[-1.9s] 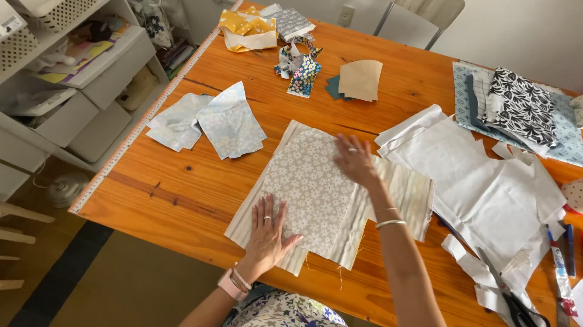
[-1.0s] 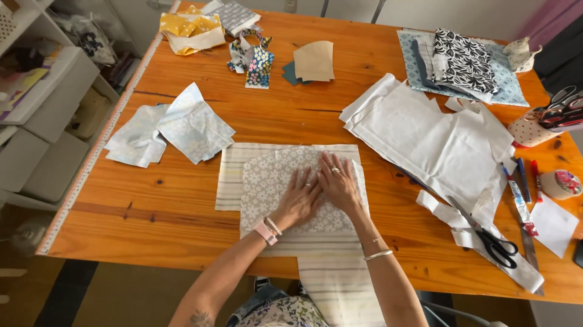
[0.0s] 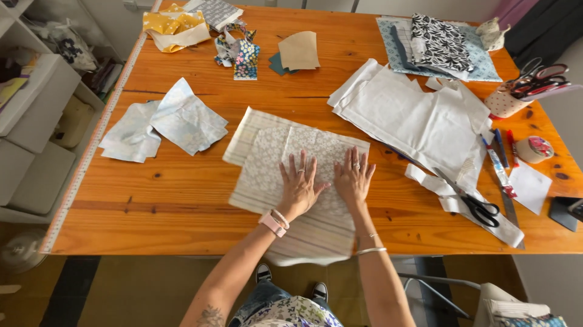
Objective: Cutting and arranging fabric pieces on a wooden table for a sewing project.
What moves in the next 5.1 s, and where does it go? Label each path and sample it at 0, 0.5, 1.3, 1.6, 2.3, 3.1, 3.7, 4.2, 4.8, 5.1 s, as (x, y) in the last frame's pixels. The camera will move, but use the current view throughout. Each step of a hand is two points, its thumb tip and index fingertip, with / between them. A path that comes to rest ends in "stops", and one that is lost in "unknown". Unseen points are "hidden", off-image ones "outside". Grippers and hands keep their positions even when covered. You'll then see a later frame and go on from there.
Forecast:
beige floral fabric piece: (305, 171) (310, 181) (314, 176) (309, 175) (309, 178) (309, 181) (312, 186) (318, 190) (327, 200) (329, 202)
cream striped fabric piece: (296, 223) (276, 210) (274, 208) (272, 204) (273, 204) (271, 206) (272, 209) (275, 206) (280, 208) (280, 207)
black-handled fabric scissors: (469, 201) (461, 196) (469, 238) (406, 267) (377, 225) (378, 231) (376, 226) (377, 247) (377, 259) (376, 262)
left hand: (331, 186)/(313, 157) (331, 199)/(331, 173) (345, 229)/(364, 197) (355, 217)/(361, 192) (357, 210)/(360, 186) (357, 209)/(357, 183) (356, 220)/(360, 192) (357, 228)/(364, 204) (369, 252)/(371, 223) (361, 250)/(371, 225)
right hand: (335, 163)/(348, 149) (460, 213)/(472, 196) (472, 247)/(464, 236) (414, 278)/(393, 284) (380, 226)/(366, 233) (374, 231)/(367, 239) (375, 226)/(365, 238) (374, 253)/(367, 260) (374, 261)/(365, 269) (371, 264)/(364, 272)

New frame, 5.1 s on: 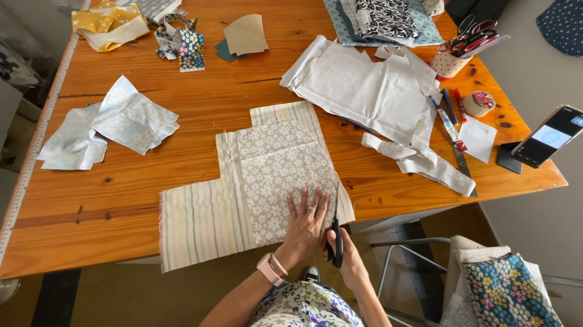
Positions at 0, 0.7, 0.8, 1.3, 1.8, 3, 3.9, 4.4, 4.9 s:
beige floral fabric piece: (285, 179) (291, 183) (290, 183) (294, 187) (296, 191) (296, 193) (292, 195) (288, 198) (286, 196)
cream striped fabric piece: (237, 192) (240, 191) (240, 191) (243, 189) (243, 190) (245, 186) (247, 182) stops
black-handled fabric scissors: (335, 229) (338, 224) (338, 226) (338, 234) (340, 234) (346, 236) (346, 237) (343, 230) (341, 237)
left hand: (324, 221)/(327, 194) (324, 234)/(328, 203) (323, 233)/(329, 203) (310, 238)/(330, 211) (312, 237)/(330, 218) (306, 249)/(324, 227) (303, 257)/(318, 235) (290, 257)/(312, 240) (311, 249)/(332, 206)
right hand: (330, 232)/(325, 241) (334, 227)/(328, 241) (334, 228)/(329, 240) (334, 238)/(326, 246) (334, 237)/(331, 245) (339, 240)/(336, 249) (339, 243)/(337, 252) (338, 234)/(329, 239) (334, 242)/(328, 252)

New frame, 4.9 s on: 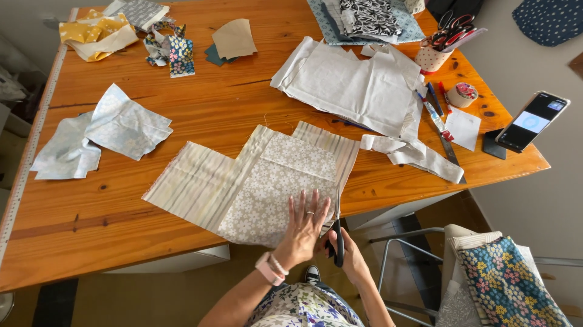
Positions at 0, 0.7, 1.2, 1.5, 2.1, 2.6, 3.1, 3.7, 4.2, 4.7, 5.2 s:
beige floral fabric piece: (281, 192) (282, 194) (282, 194) (281, 196) (279, 198) (278, 200) (277, 201) (276, 201) (270, 199) (256, 203) (258, 202)
cream striped fabric piece: (240, 179) (242, 179) (243, 177) (242, 177) (244, 176) (245, 175) (247, 174) (249, 171) (250, 166) (249, 157) (251, 157)
left hand: (309, 242)/(327, 197) (320, 228)/(325, 200) (317, 226)/(325, 204) (314, 234)/(323, 209) (305, 235)/(323, 214) (304, 238)/(320, 218) (300, 245)/(318, 224) (297, 249)/(313, 229) (287, 248)/(301, 228) (296, 228)/(317, 202) (318, 219)/(314, 194)
right hand: (331, 232)/(326, 243) (332, 230)/(324, 232) (330, 235)/(325, 243) (332, 226)/(324, 236) (332, 226)/(325, 219) (331, 229)/(324, 236) (335, 223)/(324, 232) (337, 222)/(327, 236) (337, 233)/(332, 243) (335, 240)/(324, 252) (337, 241)/(332, 252)

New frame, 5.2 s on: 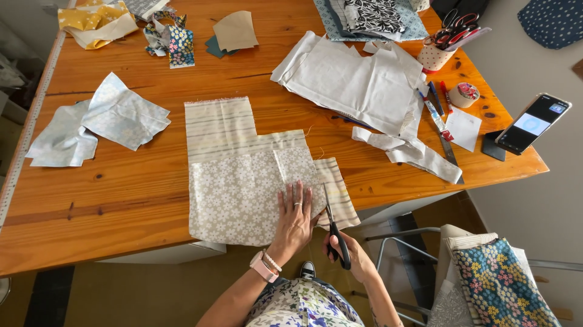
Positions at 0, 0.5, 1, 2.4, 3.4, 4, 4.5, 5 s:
black-handled fabric scissors: (333, 230) (328, 226) (326, 224) (353, 246) (343, 194) (344, 196) (344, 197) (336, 245)
left hand: (313, 214)/(310, 188) (311, 219)/(312, 194) (305, 218)/(312, 195) (323, 212)/(313, 213) (318, 208)/(308, 193) (316, 198)/(304, 195) (307, 194)/(297, 183) (307, 219)/(302, 184)
right hand: (331, 237)/(325, 248) (327, 233)/(319, 246) (326, 228)/(315, 244) (356, 259)/(341, 266) (330, 198)/(329, 198) (333, 203)/(334, 200) (333, 204)/(334, 202) (337, 254)/(327, 270)

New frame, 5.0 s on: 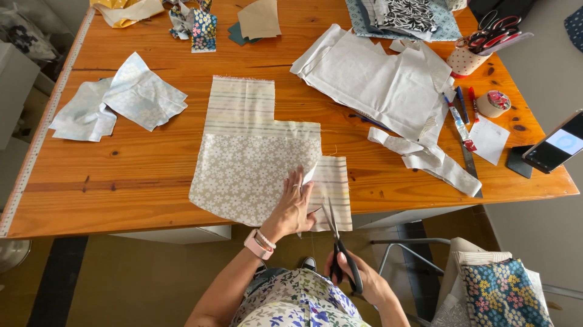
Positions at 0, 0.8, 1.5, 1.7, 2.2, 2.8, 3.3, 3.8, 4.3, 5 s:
black-handled fabric scissors: (338, 244) (336, 246) (326, 229) (326, 228) (326, 229) (328, 218) (328, 207) (327, 199) (326, 188) (326, 188)
left hand: (312, 216)/(310, 179) (304, 213)/(309, 178) (311, 215)/(310, 181) (311, 215)/(310, 182) (311, 209)/(308, 198) (311, 210)/(310, 196) (317, 210)/(311, 192) (316, 203)/(312, 184) (314, 194)/(310, 186) (315, 195)/(310, 186)
right hand: (338, 254)/(326, 268) (339, 252)/(322, 266) (322, 235)/(315, 246) (321, 234)/(316, 244) (320, 232)/(317, 250) (322, 222)/(317, 235) (321, 208)/(317, 228) (318, 200)/(315, 217) (319, 187)/(315, 208) (316, 190)/(316, 206)

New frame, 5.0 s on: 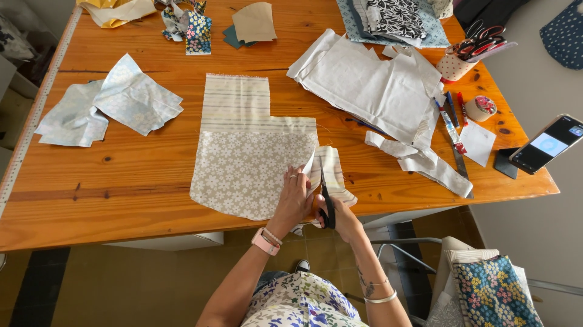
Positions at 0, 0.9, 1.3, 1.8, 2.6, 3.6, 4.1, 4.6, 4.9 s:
black-handled fabric scissors: (324, 192) (324, 185) (323, 178) (323, 178) (322, 172) (322, 166) (321, 161) stops
right hand: (315, 193)/(315, 209) (315, 189)/(317, 203) (314, 178)/(314, 196) (314, 182)/(316, 195) (313, 171)/(314, 186) (311, 165)/(313, 181) (310, 156)/(312, 171) stops

